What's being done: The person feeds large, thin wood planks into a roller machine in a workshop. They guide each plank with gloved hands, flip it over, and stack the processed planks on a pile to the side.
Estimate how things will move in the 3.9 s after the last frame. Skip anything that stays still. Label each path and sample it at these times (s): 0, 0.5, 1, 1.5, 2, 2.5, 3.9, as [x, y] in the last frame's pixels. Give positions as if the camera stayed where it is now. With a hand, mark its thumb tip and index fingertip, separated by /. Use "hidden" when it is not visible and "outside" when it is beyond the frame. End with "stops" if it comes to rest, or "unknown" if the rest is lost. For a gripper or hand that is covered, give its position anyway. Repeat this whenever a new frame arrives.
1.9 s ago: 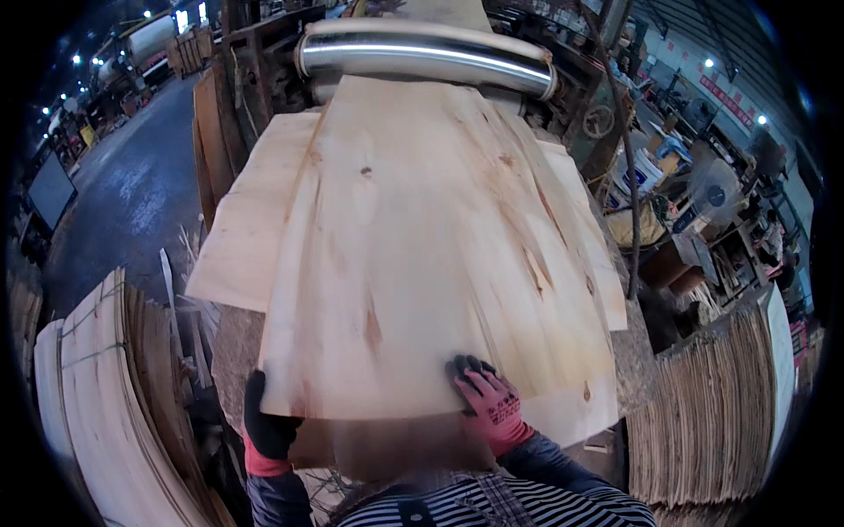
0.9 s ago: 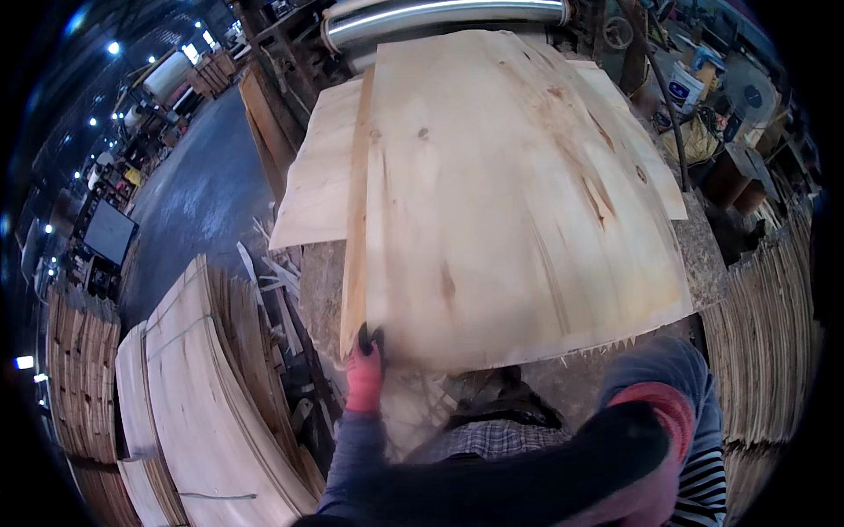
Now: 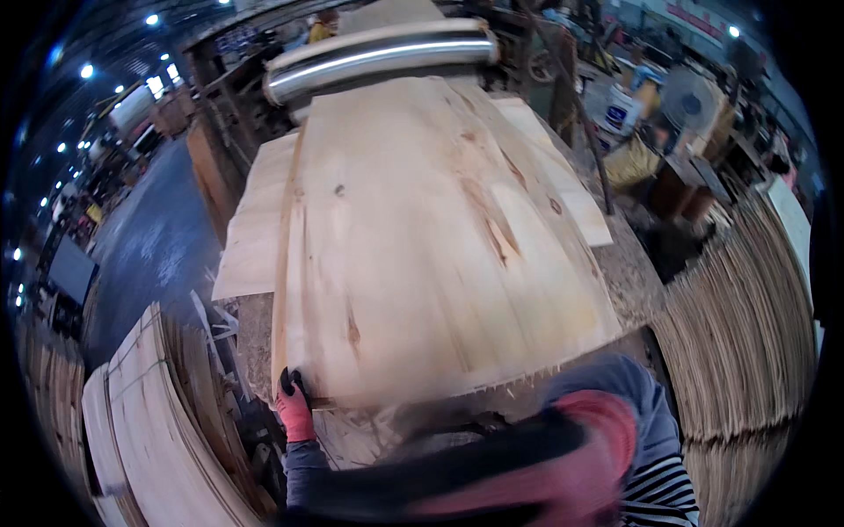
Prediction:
thin wood veneer sheet with brown streaks: [415, 224] [403, 207] [396, 216] [401, 212] [400, 214] [417, 206] [399, 212]
right hand: outside [516, 312]/[526, 281] [527, 314]/[541, 271] [602, 416]/[695, 339] [586, 425]/[684, 350] [550, 356]/[590, 286] unknown

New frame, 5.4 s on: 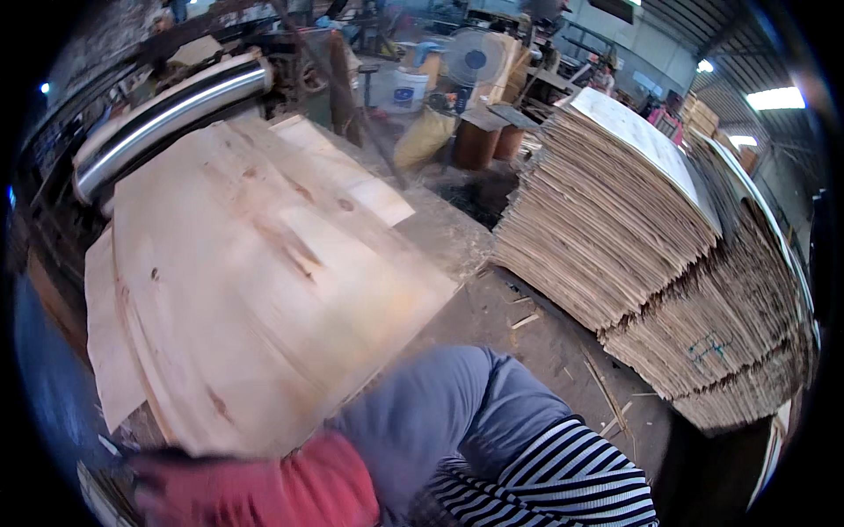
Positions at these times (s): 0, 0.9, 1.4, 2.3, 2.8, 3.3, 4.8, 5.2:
thin wood veneer sheet with brown streaks: [237, 263] [161, 279] [128, 292] [186, 221] [193, 219] [193, 219] [154, 257] [105, 252]
left hand: [198, 464]/[189, 460] [119, 426]/[133, 387] [261, 429]/[225, 420] [248, 431]/[236, 425] [245, 432]/[238, 428] [244, 432]/[239, 427] [247, 424]/[232, 417] [250, 427]/[229, 415]
right hand: outside/[143, 517] [327, 301]/[309, 270] [314, 280]/[292, 242] [322, 355]/[302, 329] [317, 357]/[301, 330] [318, 356]/[301, 329] [320, 344]/[300, 319] [256, 355]/[229, 329]

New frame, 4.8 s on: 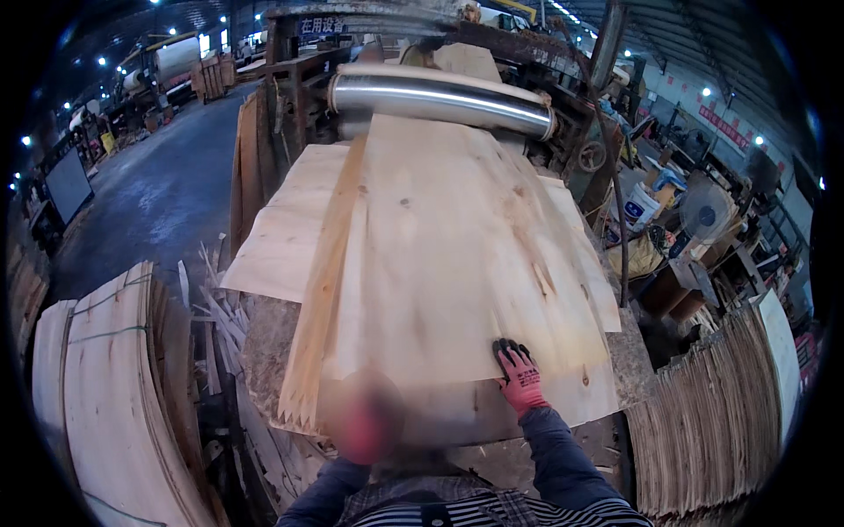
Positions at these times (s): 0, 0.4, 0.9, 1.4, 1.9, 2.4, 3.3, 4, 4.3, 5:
thin wood veneer sheet with brown streaks: [455, 231] [441, 196] [436, 159] [419, 149] hidden hidden hidden hidden hidden hidden
thin wood veneer sheet with round knots: [455, 408] [455, 408] [455, 408] [439, 278] [413, 310] [428, 183] [352, 191] hidden hidden hidden
thin wood veneer sheet with reddish streak: hidden hidden hidden hidden hidden [447, 359] [412, 309] [406, 185] [396, 161] [396, 161]
pale notched wood veneer sheet: hidden hidden hidden hidden hidden hidden hidden [444, 346] [444, 346] [429, 304]
left hand: [388, 403]/[379, 388] [388, 407]/[379, 386] [381, 411]/[373, 395] [403, 403]/[383, 377] [353, 453]/[368, 439] [378, 416]/[357, 380] [392, 451]/[376, 388] [363, 399]/[346, 371] [356, 383]/[349, 367] [355, 419]/[378, 395]
right hand: [494, 383]/[496, 354] [460, 362]/[456, 328] [459, 271]/[461, 246] [495, 423]/[508, 387] [517, 497]/[532, 468] [473, 318]/[470, 287] [519, 466]/[541, 427] [458, 302]/[463, 273] [439, 303]/[454, 268] [509, 486]/[526, 453]

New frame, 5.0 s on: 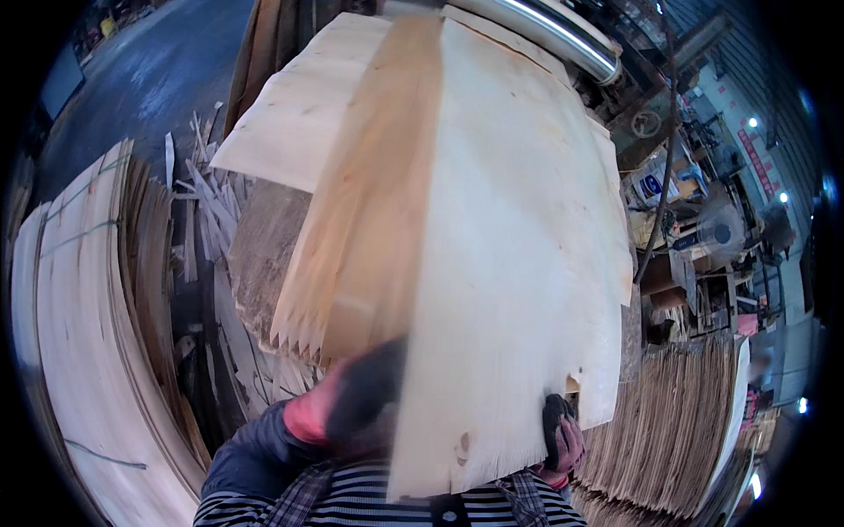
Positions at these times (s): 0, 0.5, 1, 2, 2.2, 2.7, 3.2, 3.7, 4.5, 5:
pale notched wood veneer sheet: [514, 244] [505, 125] [503, 56] hidden hidden hidden hidden hidden hidden hidden
thin pale wood veneer sheet: hidden [481, 307] [478, 212] [553, 224] [550, 201] [550, 109] [530, 58] hidden hidden hidden
thin pale wood veneer sheet: hidden hidden hidden [412, 231] [412, 231] [412, 231] [511, 207] [551, 252] [554, 105] [521, 56]
thin whitish wood veneer sheet: hidden hidden hidden hidden hidden hidden hidden [417, 239] [417, 239] [529, 228]
left hand: [409, 390]/[433, 352] [402, 333]/[389, 307] [381, 326]/[378, 307] [476, 324]/[480, 293] [449, 322]/[468, 290] [393, 324]/[383, 295] [397, 333]/[386, 294] [477, 342]/[463, 317] [371, 316]/[365, 287] [456, 298]/[452, 275]
right hand: [527, 454]/[549, 422] [496, 260]/[504, 229] [490, 282]/[515, 250] [480, 407]/[507, 368] [520, 386]/[540, 358] [506, 230]/[518, 200] [512, 329]/[542, 306] [510, 410]/[541, 378] [501, 205]/[515, 178] [507, 387]/[540, 350]

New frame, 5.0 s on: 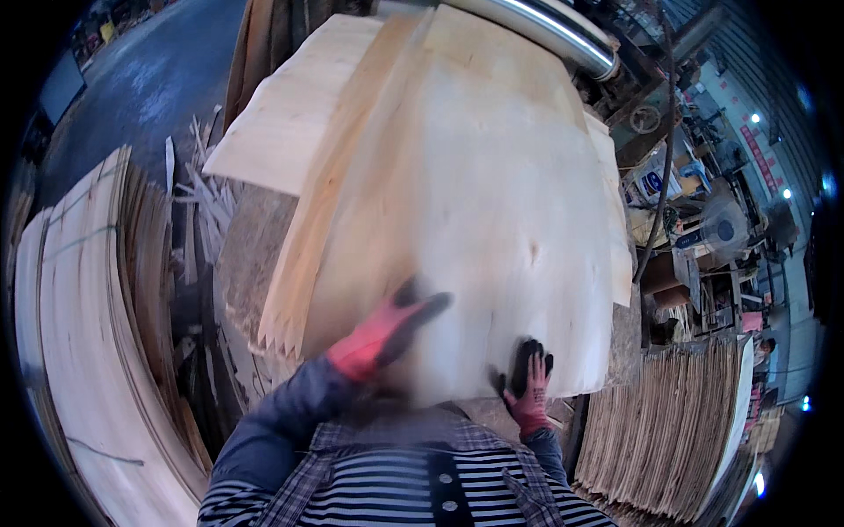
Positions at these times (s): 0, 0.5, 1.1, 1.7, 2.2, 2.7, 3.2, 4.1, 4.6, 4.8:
thin whitish wood veneer sheet: [508, 231] [485, 216] [534, 84] [480, 45] hidden hidden hidden hidden hidden hidden
thin pale wood veneer sheet: hidden hidden [458, 257] [533, 216] [473, 167] [495, 98] [482, 47] hidden hidden hidden
thin wavy wood veneer sheet: hidden hidden hidden hidden hidden [449, 269] [450, 215] [492, 170] [584, 103] [641, 102]
left hand: [435, 301]/[435, 278] [337, 331]/[342, 307] [358, 314]/[349, 292] [490, 318]/[473, 292] [412, 352]/[410, 320] [372, 364]/[358, 328] [260, 326]/[250, 292] [394, 371]/[404, 341] [418, 346]/[419, 338] [413, 359]/[420, 339]
right hand: [498, 390]/[532, 354] [511, 432]/[525, 403] [495, 206]/[509, 176] [498, 422]/[530, 387] [500, 374]/[511, 338] [483, 202]/[496, 177] [474, 322]/[498, 290] [516, 328]/[531, 294] [496, 188]/[513, 163] [473, 223]/[499, 194]

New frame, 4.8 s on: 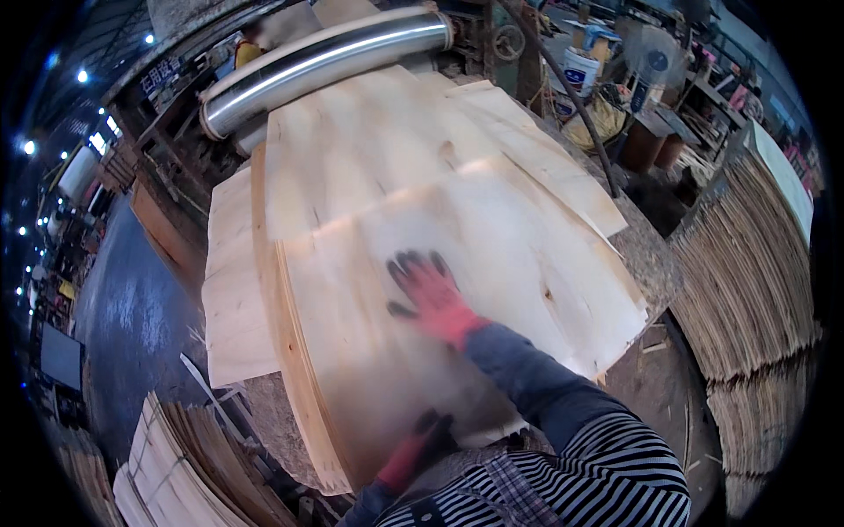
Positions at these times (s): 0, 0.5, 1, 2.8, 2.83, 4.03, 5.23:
thin whitish wood veneer sheet: [442, 290] [458, 302] [400, 274] hidden hidden hidden hidden
thin yellowish wood veneer sheet: hidden hidden hidden [382, 290] [382, 291] [391, 284] [361, 208]
left hand: [445, 436]/[443, 415] [426, 437]/[430, 418] [333, 439]/[340, 423] [374, 448]/[347, 427] [375, 447]/[347, 426] [353, 442]/[328, 421] [297, 415]/[288, 398]
right hand: [402, 307]/[405, 265] [552, 438]/[567, 406] [492, 437]/[479, 412] [505, 411]/[509, 377] [504, 412]/[507, 379] [490, 372]/[500, 332] [486, 307]/[467, 279]

